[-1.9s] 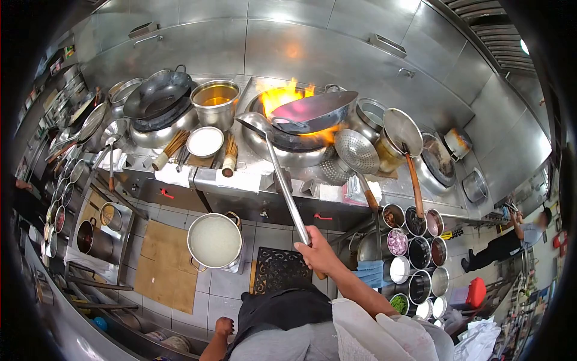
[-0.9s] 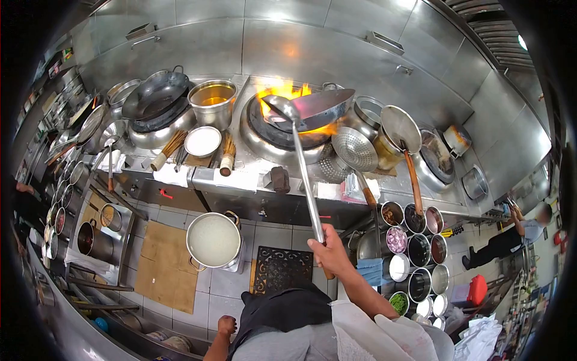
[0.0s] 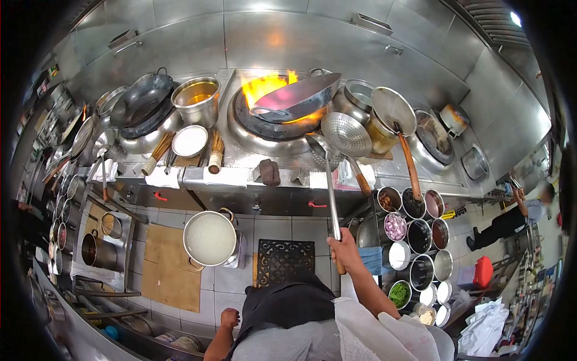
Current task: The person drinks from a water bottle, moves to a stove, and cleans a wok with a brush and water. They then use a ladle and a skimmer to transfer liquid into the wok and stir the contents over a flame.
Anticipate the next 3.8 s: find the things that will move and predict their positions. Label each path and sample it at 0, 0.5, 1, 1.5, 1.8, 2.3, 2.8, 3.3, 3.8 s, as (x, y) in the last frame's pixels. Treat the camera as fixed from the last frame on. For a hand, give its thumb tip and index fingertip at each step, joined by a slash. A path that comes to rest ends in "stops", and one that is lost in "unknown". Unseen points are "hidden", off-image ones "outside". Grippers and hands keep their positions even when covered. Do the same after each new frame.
long steel ladle with wooden grip: (330, 185) (351, 172) (349, 175) (350, 175) (350, 175) (350, 175) (350, 175) (355, 156) (281, 152)
left hand: (239, 311)/(240, 310) (240, 320)/(241, 319) (244, 314)/(245, 313) (261, 327)/(261, 326) (249, 329)/(249, 326) (224, 326)/(225, 325) (236, 331)/(237, 329) stops
right hand: (329, 239)/(333, 234) (343, 208)/(351, 204) (351, 223)/(346, 226) (330, 274)/(332, 275) (323, 269)/(324, 270) (304, 289)/(305, 292) (355, 241)/(342, 248) (325, 193)/(329, 195) (302, 214)/(310, 193)

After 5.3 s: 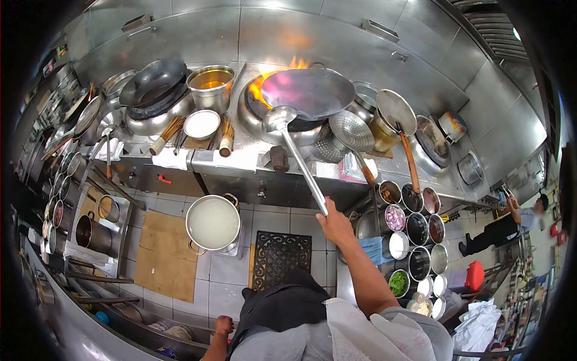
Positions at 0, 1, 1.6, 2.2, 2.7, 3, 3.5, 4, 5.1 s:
long steel ladle with wooden grip: (298, 155) (296, 126) (302, 136) (331, 131) (400, 128) (430, 131) (437, 137) (392, 147) (308, 106)
perforated steel skimmer with wooden handle: (353, 137) (353, 137) (353, 137) (353, 137) (353, 137) (353, 136) (361, 122) (371, 91) (296, 72)
large grey two-handled wok: (308, 93) (292, 92) (292, 93) (297, 90) stops
left hand: (231, 316)/(232, 316) (228, 313)/(228, 312) (231, 320)/(232, 319) (231, 314)/(231, 313) (356, 190)/(353, 196) (373, 164)/(375, 173) (356, 172)/(347, 160) (343, 143)/(336, 120) (298, 43)/(299, 45)
right hand: (320, 216)/(328, 201) (302, 176)/(304, 171) (316, 183)/(326, 180) (331, 171)/(334, 166) (393, 181)/(394, 174) (415, 189)/(417, 181) (410, 187)/(419, 180) (375, 192)/(384, 183) (337, 107)/(327, 101)

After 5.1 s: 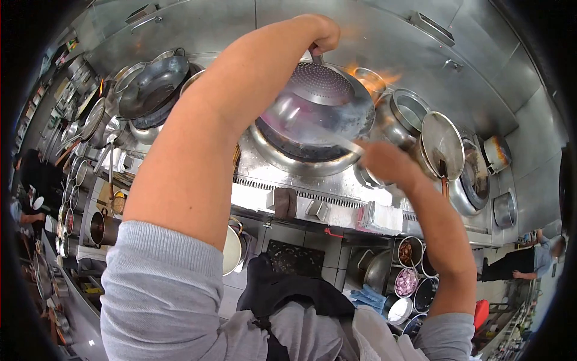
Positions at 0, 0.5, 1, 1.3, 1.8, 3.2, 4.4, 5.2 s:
long steel ladle with wooden grip: (329, 137) (341, 122) (329, 142) (322, 137) (341, 119) (320, 133) (318, 133) (339, 136)
perforated steel skimmer with wooden handle: (319, 81) (324, 81) (310, 93) (321, 94) (326, 91) (322, 89) (321, 87) (329, 88)
left hand: (314, 50)/(316, 52) (315, 54)/(318, 55) (303, 63)/(303, 61) (318, 55)/(319, 54) (320, 56)/(323, 56) (321, 55)/(321, 53) (316, 56)/(316, 55) (318, 59)/(316, 57)
right hand: (364, 159)/(353, 145) (393, 143)/(377, 123) (379, 167)/(369, 150) (374, 152)/(358, 135) (397, 148)/(377, 129) (363, 163)/(353, 139) (366, 155)/(349, 133) (376, 186)/(378, 167)

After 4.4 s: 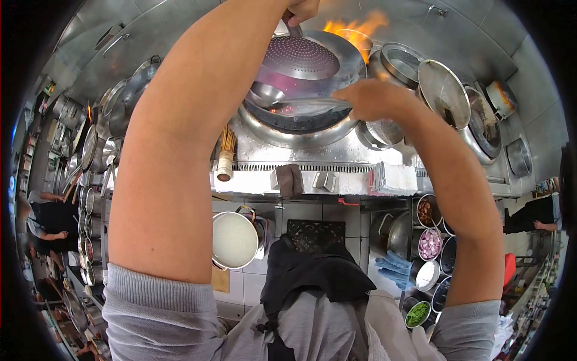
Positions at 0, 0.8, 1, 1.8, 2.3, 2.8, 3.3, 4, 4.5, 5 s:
long steel ladle with wooden grip: (302, 100) (327, 99) (338, 119) (310, 105) (303, 102) (306, 105) (396, 138) (410, 144) (406, 129) (384, 112)
perforated steel skimmer with wooden handle: (300, 54) (308, 54) (296, 54) (301, 54) (300, 53) (298, 52) (274, 65) (201, 150) (197, 129) (208, 113)
left hand: (280, 22)/(281, 22) (282, 24)/(280, 23) (280, 25)/(275, 23) (282, 20)/(282, 24) (277, 20)/(278, 22) (274, 23)/(275, 25) (231, 99)/(233, 97) (237, 257)/(216, 237) (240, 226)/(219, 210) (240, 215)/(221, 196)
right hand: (360, 113)/(337, 93) (378, 146)/(376, 124) (373, 173)/(374, 154) (354, 120)/(347, 109) (353, 113)/(349, 107) (348, 124)/(343, 113) (411, 219)/(414, 216) (405, 193)/(408, 177) (397, 175)/(403, 162) (397, 158)/(398, 143)

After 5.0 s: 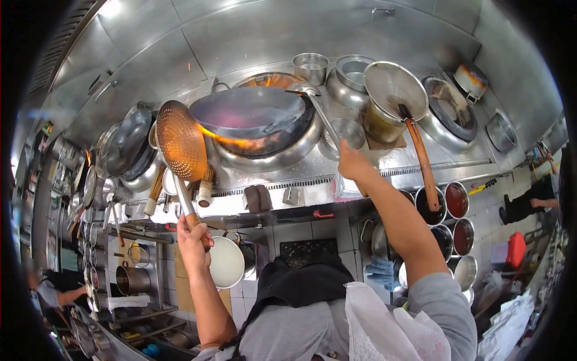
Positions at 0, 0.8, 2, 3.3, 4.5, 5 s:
long steel ladle with wooden grip: (325, 122) (343, 122) (314, 154) hidden (324, 302) (316, 304)
perforated steel skimmer with wooden handle: (181, 149) (150, 139) (344, 138) stops
left hand: (203, 224)/(190, 212) (194, 230)/(169, 216) (337, 260)/(331, 249) outside outside outside
right hand: (346, 161)/(346, 146) (343, 181)/(352, 161) (356, 272)/(359, 240) (347, 315)/(347, 317) (329, 315)/(334, 318) (325, 319)/(328, 321)

